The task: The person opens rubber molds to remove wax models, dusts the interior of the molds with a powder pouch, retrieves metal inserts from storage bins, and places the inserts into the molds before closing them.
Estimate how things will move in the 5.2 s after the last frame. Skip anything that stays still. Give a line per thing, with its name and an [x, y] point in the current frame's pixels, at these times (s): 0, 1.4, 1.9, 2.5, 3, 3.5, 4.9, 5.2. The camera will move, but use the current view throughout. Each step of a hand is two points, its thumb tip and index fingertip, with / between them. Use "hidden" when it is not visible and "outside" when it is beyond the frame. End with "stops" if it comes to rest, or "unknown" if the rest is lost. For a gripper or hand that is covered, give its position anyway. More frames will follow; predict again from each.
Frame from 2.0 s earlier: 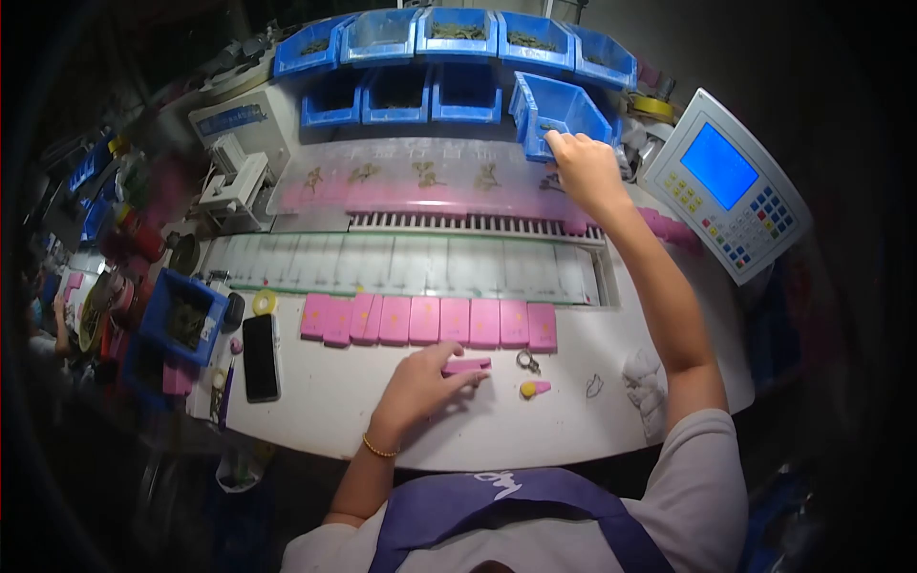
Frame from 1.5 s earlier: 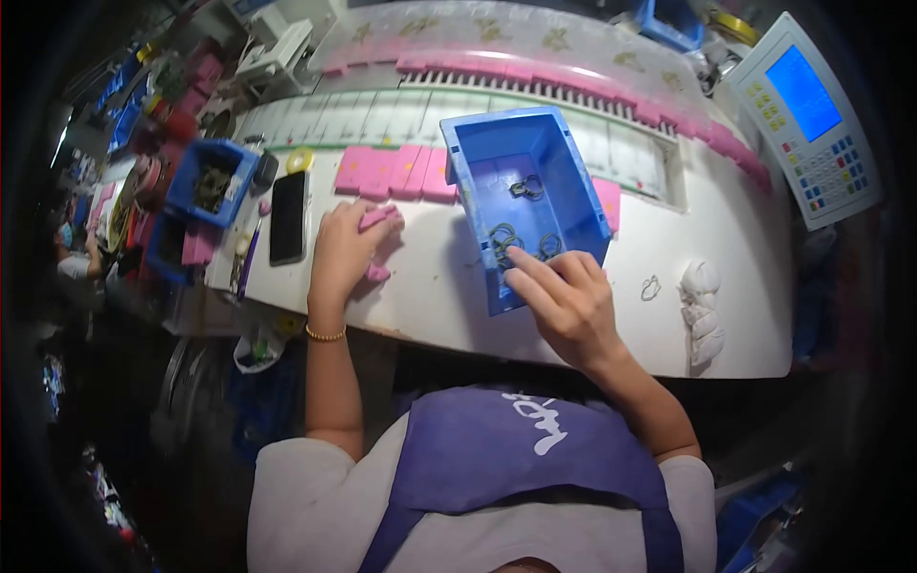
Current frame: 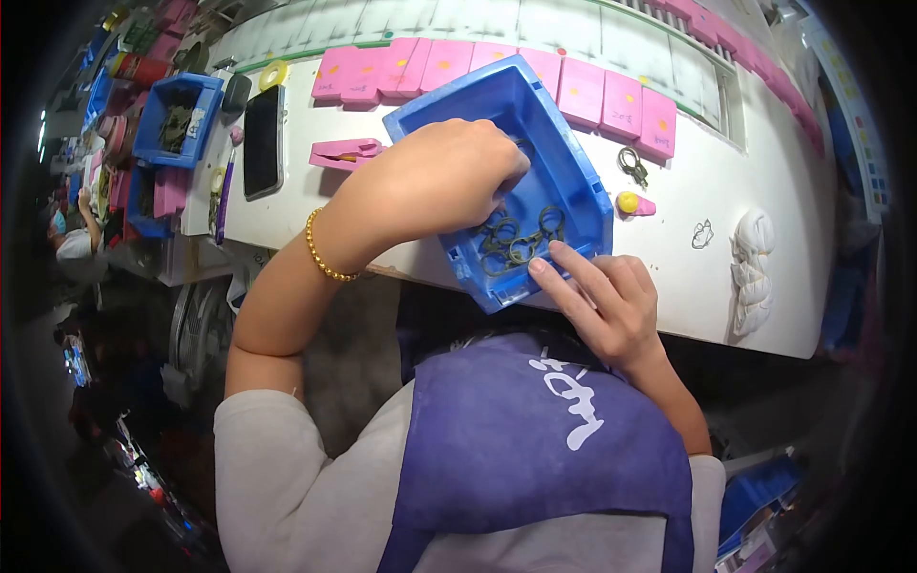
blue plastic bin: [513, 183] [488, 195] stops
green wax ring model: hidden hidden [434, 167] [408, 131] [401, 126] [467, 126] [550, 164] [555, 165]
green wax ring model: hidden hidden hidden hidden hidden [552, 148] [567, 162] [571, 161]
left hand: [490, 196]/[492, 185] [497, 243]/[501, 240] [396, 171]/[407, 164] [350, 105]/[406, 113] [346, 115]/[396, 115] [438, 139]/[477, 129] [570, 197]/[604, 170] [564, 178]/[619, 141]
right hand: [567, 281]/[540, 261] [605, 265]/[608, 244] [569, 274]/[554, 243] [499, 257]/[494, 248] [487, 245]/[490, 235] [561, 179]/[548, 148] [554, 211]/[582, 107] [547, 215]/[581, 99]

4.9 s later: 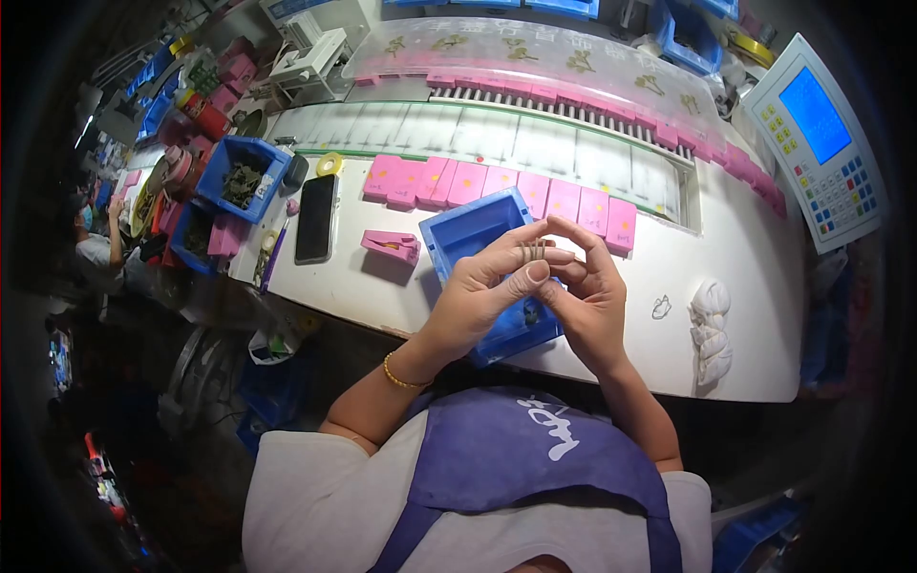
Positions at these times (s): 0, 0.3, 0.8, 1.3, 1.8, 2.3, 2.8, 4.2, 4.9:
green wax ring model: [529, 254] [530, 253] [545, 245] [541, 242] [545, 240] [541, 240] [530, 240] hidden hidden
green wax ring model: [540, 254] [541, 253] [561, 243] [585, 237] [577, 239] [569, 240] [579, 239] [607, 267] [480, 298]
left hand: [538, 271]/[561, 257] [532, 258]/[568, 238] [538, 273]/[547, 240] [524, 240]/[542, 234] [527, 238]/[539, 238] [525, 239]/[537, 235] [515, 237]/[527, 232] [436, 102]/[438, 105] [308, 223]/[329, 214]
right hand: [532, 283]/[551, 219] [527, 284]/[549, 215] [552, 269]/[572, 214] [592, 254]/[588, 215] [582, 261]/[598, 216] [578, 264]/[600, 215] [577, 269]/[605, 224] [615, 293]/[629, 263] [506, 306]/[500, 298]

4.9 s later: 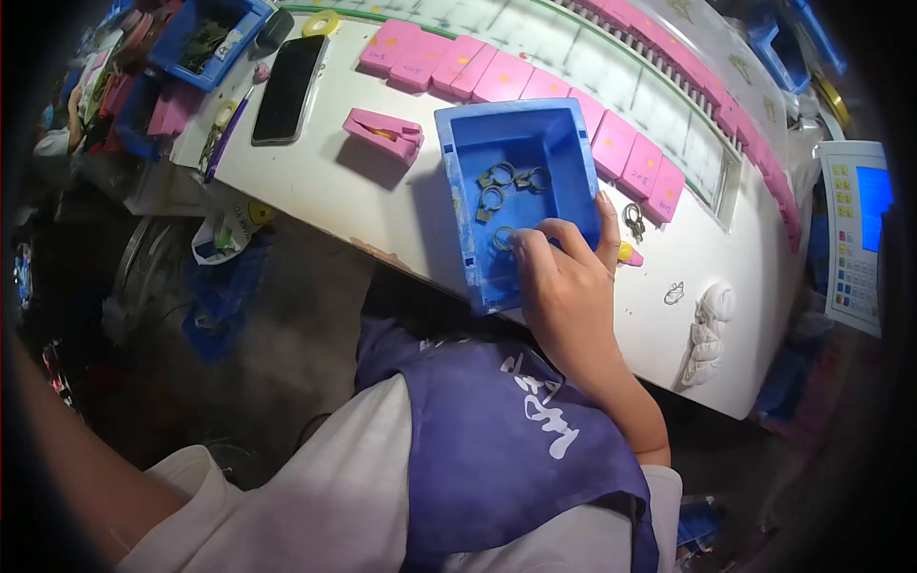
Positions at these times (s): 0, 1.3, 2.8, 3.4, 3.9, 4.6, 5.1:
blue plastic bin: [516, 201] [523, 193] [559, 194] [757, 120] [763, 12] outside outside
right hand: [527, 251]/[524, 241] [610, 182]/[594, 141] [624, 237]/[638, 212] [802, 177]/[800, 169] [792, 41]/[795, 55] [776, 19]/[779, 16] [774, 13]/[774, 16]

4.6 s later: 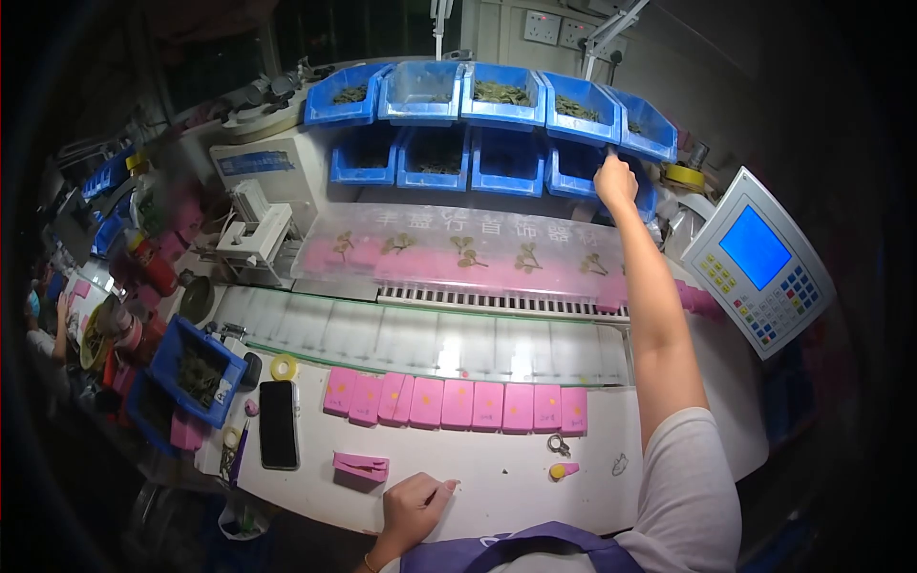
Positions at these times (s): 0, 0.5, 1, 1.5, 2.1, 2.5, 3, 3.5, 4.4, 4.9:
pink rubber mold: [361, 467] [361, 467] [361, 467] [361, 467] [417, 464] [485, 464] stops
green wax ring model: [557, 446] [557, 446] [557, 446] [557, 446] [559, 444] [573, 469] [584, 479] [580, 486] [586, 496] [560, 514]
left hand: [452, 484]/[441, 495] [450, 482]/[442, 491] [451, 482]/[439, 493] [442, 487]/[431, 495] [433, 477]/[416, 454] [538, 500]/[535, 485] [571, 507]/[570, 502] [569, 506]/[562, 504] [431, 550]/[425, 553] [480, 549]/[481, 544]
right hand: [605, 170]/[607, 161] [602, 166]/[604, 165] [594, 169]/[597, 169] [604, 323]/[608, 302] [566, 457]/[572, 444] [583, 482]/[579, 477] [588, 496]/[575, 488] [572, 505]/[573, 496] [596, 506]/[575, 522] [569, 531]/[559, 534]

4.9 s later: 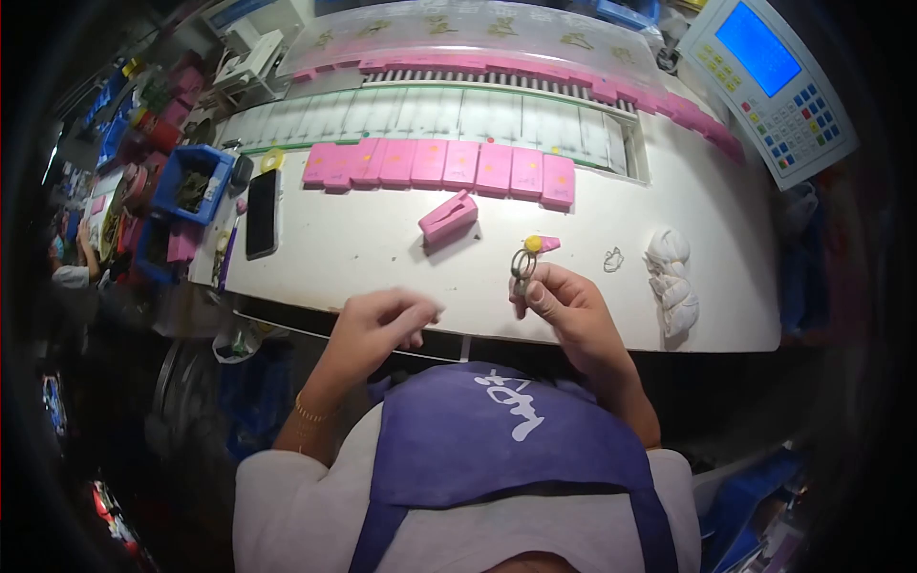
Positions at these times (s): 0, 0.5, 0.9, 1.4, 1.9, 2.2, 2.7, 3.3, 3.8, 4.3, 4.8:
pink rubber mold: [449, 219] [449, 219] [449, 219] [449, 219] [452, 216] [452, 220] [462, 240] [493, 240] [454, 245] [469, 254] [499, 265]
yellow and pink mold insert: [540, 244] [540, 244] [540, 244] [540, 244] [540, 244] [540, 244] [540, 244] [539, 243] [539, 243] [616, 237] [676, 233]
green wax ring model: [523, 269] [526, 284] [529, 267] [529, 253] [585, 38] outside hidden hidden hidden hidden hidden
left hand: [428, 310]/[434, 310] [515, 298]/[514, 297] [510, 291]/[522, 284] [511, 276]/[519, 258] [443, 212]/[440, 204] [449, 220]/[442, 216] [468, 257]/[452, 236] [478, 233]/[478, 218] [420, 201]/[467, 205] [477, 227]/[482, 216] [516, 287]/[516, 223]
right hand: [530, 289]/[520, 298] [545, 291]/[545, 273] [542, 284]/[535, 241] [541, 264]/[537, 240] [593, 45]/[590, 40] outside outside [515, 271]/[516, 233] [533, 264]/[540, 239] [674, 246]/[672, 223] [676, 239]/[682, 231]

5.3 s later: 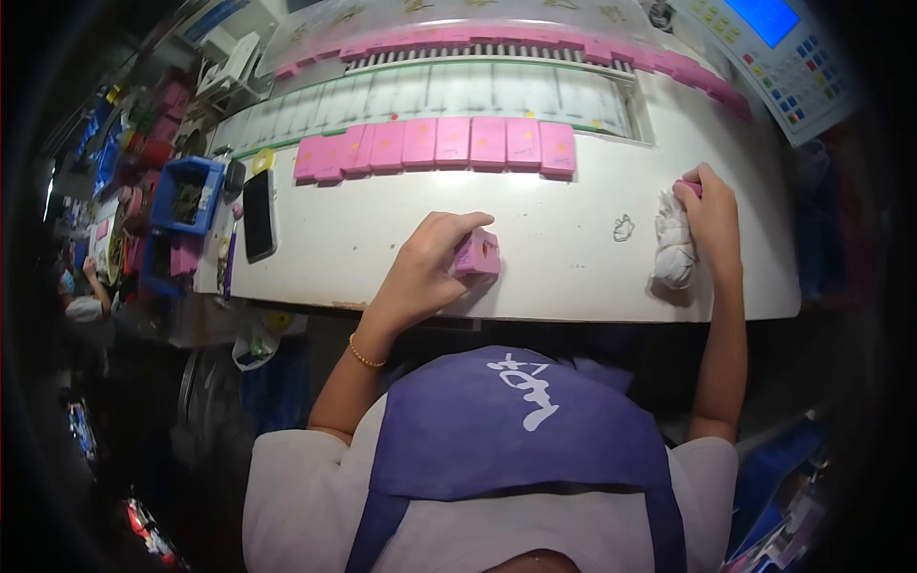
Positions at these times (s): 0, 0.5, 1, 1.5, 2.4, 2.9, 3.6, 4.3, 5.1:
pink rubber mold: [477, 255] [474, 256] [494, 258] [507, 254] [524, 263] [525, 259] [530, 268] [523, 259] [533, 260]
yellow and pink mold insert: [691, 188] [491, 254] [511, 254] [524, 257] [540, 266] [536, 265] [547, 268] stops
left hand: [479, 273]/[491, 224] [496, 271]/[482, 228] [496, 296]/[488, 252] [499, 283]/[486, 254] [522, 303]/[522, 267] [509, 295]/[502, 266] [517, 304]/[515, 278] [510, 292]/[508, 261] [522, 297]/[519, 261]
right hand: [673, 187]/[677, 187] [495, 248]/[496, 243] [515, 248]/[517, 248] [526, 254]/[538, 250] [555, 250]/[537, 256] [534, 262]/[536, 237] [549, 271]/[551, 222] [548, 269]/[558, 261] [540, 269]/[545, 230]

